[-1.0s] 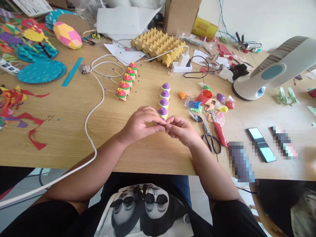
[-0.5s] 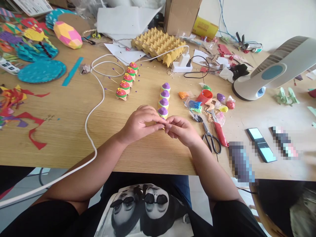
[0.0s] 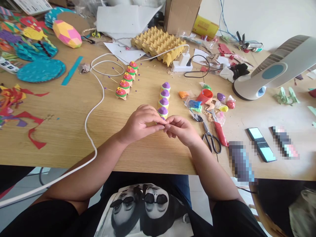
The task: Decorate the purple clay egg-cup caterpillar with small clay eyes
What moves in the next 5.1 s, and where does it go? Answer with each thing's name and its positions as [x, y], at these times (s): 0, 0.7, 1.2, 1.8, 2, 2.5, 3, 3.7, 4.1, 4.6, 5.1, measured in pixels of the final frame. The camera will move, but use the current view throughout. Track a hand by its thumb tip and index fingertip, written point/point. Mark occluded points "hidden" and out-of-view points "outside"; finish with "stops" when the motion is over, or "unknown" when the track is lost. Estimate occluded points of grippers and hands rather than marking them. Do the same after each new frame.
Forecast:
right hand: [165, 126]/[165, 126] [165, 125]/[166, 126] [165, 125]/[166, 126] [165, 126]/[166, 126] [165, 126]/[166, 126] [165, 125]/[166, 125] [165, 125]/[165, 125] [165, 125]/[166, 125] [163, 124]/[166, 123] [168, 122]/[168, 122] [168, 122]/[174, 123]

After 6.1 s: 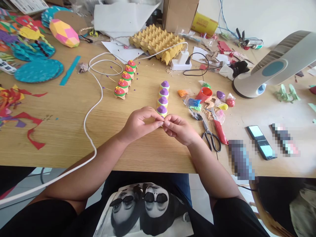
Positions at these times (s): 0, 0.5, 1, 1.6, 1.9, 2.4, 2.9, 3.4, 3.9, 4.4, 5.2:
small dark clay piece: [164, 121] [164, 121] [164, 120] [165, 119] [165, 119] [164, 116] [164, 117] [165, 116] [161, 111] stops
left hand: [163, 122]/[162, 122] [163, 121]/[163, 121] [163, 121]/[164, 121] [164, 121]/[164, 120] [163, 119]/[163, 117] [161, 116]/[162, 116] [162, 117]/[164, 116] [163, 116]/[163, 116] [160, 112]/[161, 111] stops
right hand: [165, 121]/[166, 124] [164, 122]/[166, 122] [165, 119]/[166, 122] [166, 118]/[166, 123] [165, 118]/[167, 121] [163, 116]/[165, 118] [162, 116]/[164, 120] [165, 113]/[163, 119] [168, 113]/[164, 105] [166, 115]/[162, 108] [166, 115]/[162, 109]

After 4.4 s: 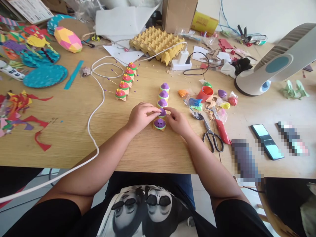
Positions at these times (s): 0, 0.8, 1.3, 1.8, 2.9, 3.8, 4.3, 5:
left hand: [160, 113]/[161, 112] [159, 112]/[162, 111] [160, 110]/[157, 111] [159, 108]/[157, 110] [158, 112]/[163, 109] [160, 113]/[163, 110] [155, 109]/[158, 106] [152, 107]/[156, 105]
right hand: [167, 116]/[162, 109] [166, 116]/[162, 109] [167, 115]/[162, 110] [166, 115]/[163, 109] [164, 115]/[162, 110] [162, 115]/[163, 111] [177, 111]/[178, 105] [181, 104]/[183, 103]

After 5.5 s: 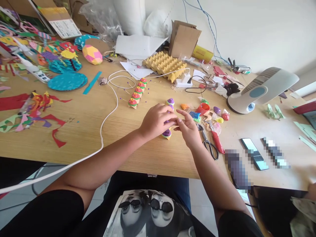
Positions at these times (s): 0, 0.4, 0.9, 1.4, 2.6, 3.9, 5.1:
left hand: [176, 121]/[177, 119] [174, 123]/[175, 123] [172, 126]/[176, 124] [171, 127]/[174, 125] stops
right hand: [177, 118]/[176, 111] [175, 121]/[173, 115] [173, 127]/[172, 127] stops

